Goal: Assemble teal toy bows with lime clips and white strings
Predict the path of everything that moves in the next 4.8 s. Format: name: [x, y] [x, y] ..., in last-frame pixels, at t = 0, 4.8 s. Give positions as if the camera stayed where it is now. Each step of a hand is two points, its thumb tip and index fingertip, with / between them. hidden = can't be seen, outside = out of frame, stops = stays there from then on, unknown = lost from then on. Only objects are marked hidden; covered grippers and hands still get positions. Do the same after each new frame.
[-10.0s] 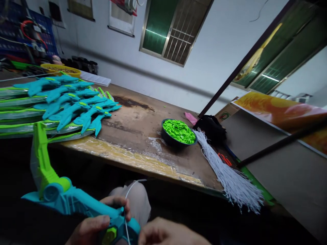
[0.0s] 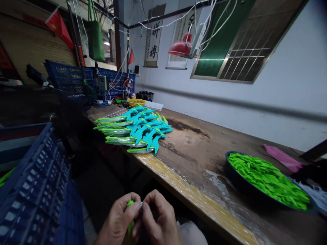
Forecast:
left hand: [141, 199]/[140, 212] [105, 71]/[97, 66]
right hand: [144, 202]/[144, 212] [224, 189]/[207, 176]

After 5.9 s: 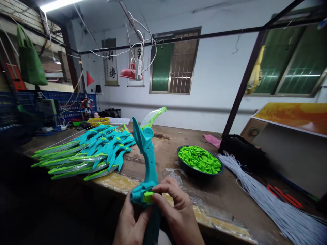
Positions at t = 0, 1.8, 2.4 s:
teal toy bow with lime limbs: [148, 191] [141, 203] [133, 200]
lime plastic clip: [149, 197] [140, 207] [131, 203]
right hand: [154, 192]/[152, 195] [141, 205]/[141, 193] [139, 207]/[133, 204]

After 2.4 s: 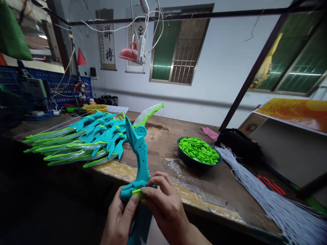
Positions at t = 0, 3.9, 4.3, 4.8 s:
lime plastic clip: hidden hidden [177, 152] [145, 192]
right hand: [147, 197]/[141, 194] [197, 141]/[196, 141] [174, 148]/[173, 152] [149, 191]/[149, 192]

